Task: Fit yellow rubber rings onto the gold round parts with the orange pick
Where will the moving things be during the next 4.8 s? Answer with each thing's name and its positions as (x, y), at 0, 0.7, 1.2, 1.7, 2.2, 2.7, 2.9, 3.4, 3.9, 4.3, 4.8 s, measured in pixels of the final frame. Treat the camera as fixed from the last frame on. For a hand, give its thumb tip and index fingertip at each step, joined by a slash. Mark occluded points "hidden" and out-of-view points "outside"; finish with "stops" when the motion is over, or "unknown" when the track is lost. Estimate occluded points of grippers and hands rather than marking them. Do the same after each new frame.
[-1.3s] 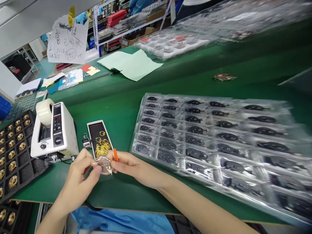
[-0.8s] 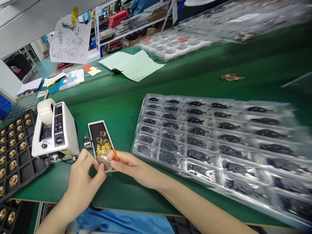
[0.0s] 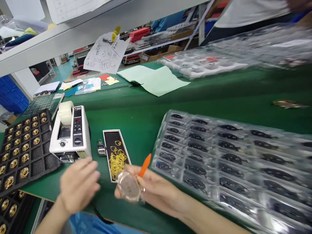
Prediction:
orange pick: (144, 167) (137, 108) (171, 145) (147, 164) (144, 189) (150, 178) (141, 188) (169, 177) (127, 183) (129, 173) (137, 166)
gold round watch case: (129, 186) (153, 113) stops
gold round watch case: hidden (35, 141) (96, 155) (111, 155) (109, 154) (116, 160) (115, 159) (113, 163) (114, 165) (118, 168) (106, 155)
left hand: (92, 185)/(95, 169) (40, 140)/(37, 141) (85, 152)/(91, 148) (112, 157)/(112, 145) (110, 154)/(110, 146) (120, 162)/(118, 152) (122, 164)/(120, 152) (121, 165)/(119, 158) (121, 168)/(121, 159) (120, 176)/(123, 157) (110, 160)/(108, 146)
right hand: (136, 175)/(129, 183) (133, 111)/(134, 117) (165, 135)/(146, 148) (131, 160)/(123, 161) (130, 181)/(117, 177) (131, 167)/(124, 163) (127, 173)/(119, 169) (147, 165)/(135, 161) (126, 169)/(120, 168) (125, 164)/(121, 166) (126, 168)/(136, 176)

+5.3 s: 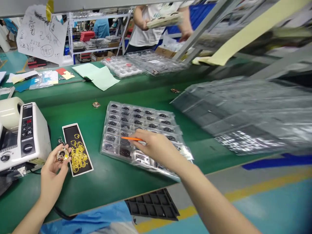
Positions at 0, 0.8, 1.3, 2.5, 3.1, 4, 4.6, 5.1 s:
orange pick: (133, 139) (126, 146) (86, 148) (81, 156) (79, 151) (82, 169) (81, 172) (94, 168)
gold round watch case: (62, 155) (68, 158) (71, 156) (71, 157) (72, 159) (72, 161) (72, 161) (71, 163)
round metal case back: hidden (117, 144) (72, 156) (72, 157) (72, 159) hidden hidden hidden
left hand: (68, 157)/(63, 145) (76, 165)/(72, 149) (75, 161)/(73, 146) (76, 159)/(74, 150) (75, 158)/(75, 154) (78, 161)/(73, 156) (75, 163)/(75, 157) (78, 161)/(71, 162)
right hand: (131, 141)/(128, 145) (121, 147)/(117, 148) (74, 152)/(76, 159) (78, 156)/(75, 159) (75, 155)/(76, 159) (78, 159)/(73, 159) (78, 161)/(73, 162) (81, 155)/(80, 156)

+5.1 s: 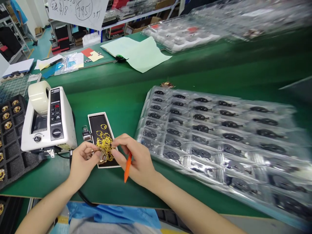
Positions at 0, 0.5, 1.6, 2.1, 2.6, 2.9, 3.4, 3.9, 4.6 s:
orange pick: (128, 166) (120, 174) (127, 148) (135, 146) (122, 139) (121, 144) (120, 145) (120, 143) (123, 148)
gold round watch case: (98, 154) (97, 157) (102, 153) (106, 148) (112, 153) (112, 156) (108, 155) (107, 153) (105, 170)
round metal case back: hidden hidden (102, 150) (106, 145) (108, 149) (109, 153) (108, 153) (107, 151) (106, 165)
left hand: (106, 153)/(97, 152) (108, 158)/(99, 158) (96, 159)/(100, 146) (42, 157)/(47, 159) (100, 153)/(96, 165) (107, 150)/(102, 162) (104, 151)/(102, 163) (95, 147)/(93, 156) (123, 182)/(125, 152)
right hand: (111, 148)/(110, 148) (104, 156)/(109, 166) (106, 150)/(114, 158) (111, 146)/(114, 154) (116, 148)/(116, 152) (117, 151)/(119, 157) (114, 152)/(114, 159) (115, 149)/(113, 156) (114, 159)/(104, 159)

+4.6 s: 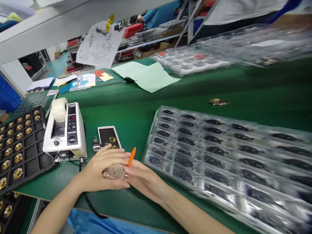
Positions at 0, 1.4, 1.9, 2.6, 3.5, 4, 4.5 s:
orange pick: (131, 158) (144, 137) (137, 157) (133, 176) (138, 176) (146, 176) (119, 170)
gold round watch case: (115, 172) (145, 112) stops
gold round watch case: hidden hidden (102, 151) (101, 154) (106, 157) (105, 162) (107, 162)
right hand: (123, 167)/(113, 167) (137, 128)/(132, 143) (123, 155)/(120, 158) (121, 172)/(109, 176) (123, 167)/(112, 165) (132, 165)/(121, 167) (115, 161)/(112, 162)

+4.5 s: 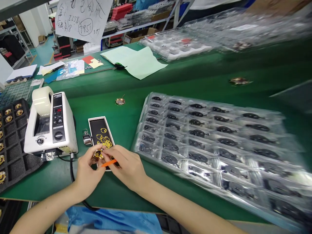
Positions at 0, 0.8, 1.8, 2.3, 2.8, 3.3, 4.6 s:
orange pick: (110, 162) (122, 148) (196, 132) (124, 137) (118, 146) (117, 147) (106, 155)
gold round watch case: (97, 155) (91, 147) (92, 147) (94, 148) (98, 151) stops
round metal case back: hidden hidden hidden (108, 138) (99, 151) stops
left hand: (102, 161)/(104, 146) (96, 155)/(94, 138) (100, 155)/(94, 138) (98, 152)/(97, 138) (104, 156)/(103, 140) (103, 156)/(103, 140) (100, 153)/(105, 153)
right hand: (106, 153)/(103, 155) (107, 155)/(118, 160) (200, 126)/(203, 132) (112, 137)/(110, 144) (104, 148)/(105, 154) (104, 149)/(104, 155) (104, 151)/(101, 154)

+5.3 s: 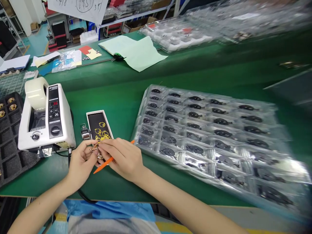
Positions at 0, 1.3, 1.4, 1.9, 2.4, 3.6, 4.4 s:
orange pick: (110, 160) (124, 165) (128, 155) (118, 162) (120, 158) (137, 151) (127, 146)
gold round watch case: (97, 151) (96, 154) (98, 156) (94, 156) (94, 151) (107, 152) (106, 154)
strip of clear tape: hidden hidden hidden hidden hidden (43, 154) (104, 172)
left hand: (103, 150)/(98, 144) (101, 150)/(94, 150) (102, 151)/(94, 151) (106, 157)/(95, 157) (104, 151)/(98, 156) (40, 156)/(50, 155) (91, 165)/(90, 179)
right hand: (104, 147)/(97, 148) (107, 146)/(107, 148) (107, 145)/(107, 150) (101, 153)/(111, 166) (102, 150)/(110, 164) (113, 151)/(119, 158) (114, 155)/(115, 156)

